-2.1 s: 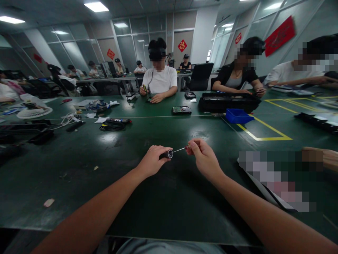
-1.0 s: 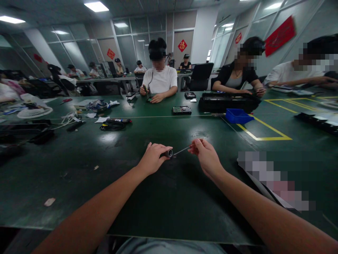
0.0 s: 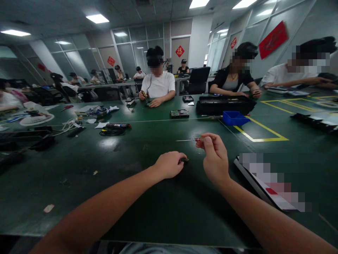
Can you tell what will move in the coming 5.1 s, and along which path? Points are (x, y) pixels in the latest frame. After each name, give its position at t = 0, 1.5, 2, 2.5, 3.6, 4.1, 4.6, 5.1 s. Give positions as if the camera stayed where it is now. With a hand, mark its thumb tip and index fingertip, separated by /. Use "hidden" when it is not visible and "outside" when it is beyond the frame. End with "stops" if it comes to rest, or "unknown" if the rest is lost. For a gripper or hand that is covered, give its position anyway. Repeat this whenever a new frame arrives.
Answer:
small red-handled screwdriver: (194, 140) (188, 144) (188, 146) (187, 146) (186, 146) (182, 153) (181, 150) (179, 152)
black cylinder with silver rim: hidden hidden hidden hidden (165, 169) (162, 157) stops
right hand: (206, 137)/(202, 137) (196, 139)/(192, 140) (195, 140)/(191, 141) (194, 140)/(190, 142) (192, 142)/(189, 143) (188, 144)/(185, 147) (186, 146)/(183, 146) (181, 149)/(187, 159)

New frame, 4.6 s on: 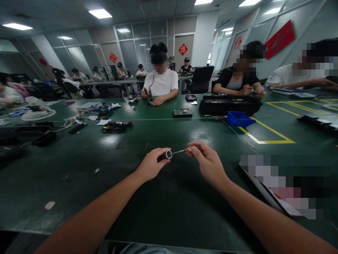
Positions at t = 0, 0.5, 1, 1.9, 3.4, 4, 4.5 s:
right hand: (191, 146)/(187, 146) (186, 149)/(192, 159) (188, 155)/(183, 149) (189, 149)/(182, 146) (192, 145)/(188, 147) (195, 143)/(192, 146) (187, 150)/(188, 154)

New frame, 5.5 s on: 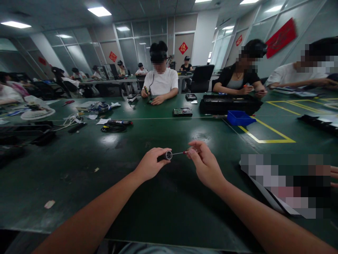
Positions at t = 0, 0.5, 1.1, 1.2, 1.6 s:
small red-handled screwdriver: (185, 152) (190, 150) (191, 144) stops
black cylinder with silver rim: (166, 156) (168, 156) (161, 151) (163, 153) hidden
small round connector insert: (169, 156) (180, 172) (180, 172) (180, 172) hidden
left hand: (169, 160)/(172, 150) (169, 160)/(174, 151) (167, 154)/(167, 145) (170, 157)/(169, 151) (181, 176)/(184, 168)
right hand: (190, 149)/(186, 145) (196, 140)/(193, 145) (198, 141)/(195, 141) stops

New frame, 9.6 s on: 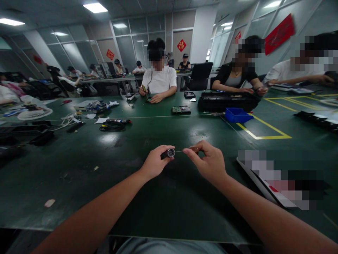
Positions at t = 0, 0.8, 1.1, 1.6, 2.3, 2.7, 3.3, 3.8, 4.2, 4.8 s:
right hand: (185, 149)/(189, 153) (188, 151)/(180, 146) (189, 148)/(184, 145) (197, 135)/(193, 140) (193, 143)/(189, 142) (189, 146)/(188, 146) (190, 145)/(184, 143) (190, 145)/(185, 142) (190, 144)/(188, 137) (189, 144)/(187, 139)

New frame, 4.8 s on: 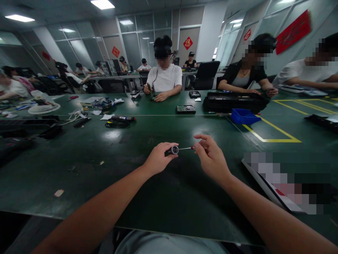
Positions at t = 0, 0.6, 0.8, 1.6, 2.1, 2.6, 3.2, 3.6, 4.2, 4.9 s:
right hand: (195, 143)/(193, 138) (196, 142)/(190, 145) (196, 143)/(191, 140) (197, 142)/(192, 141) (203, 136)/(198, 139) (201, 137)/(196, 139) (194, 145)/(191, 145) (194, 145)/(189, 139) (201, 136)/(197, 141) (196, 142)/(192, 144)

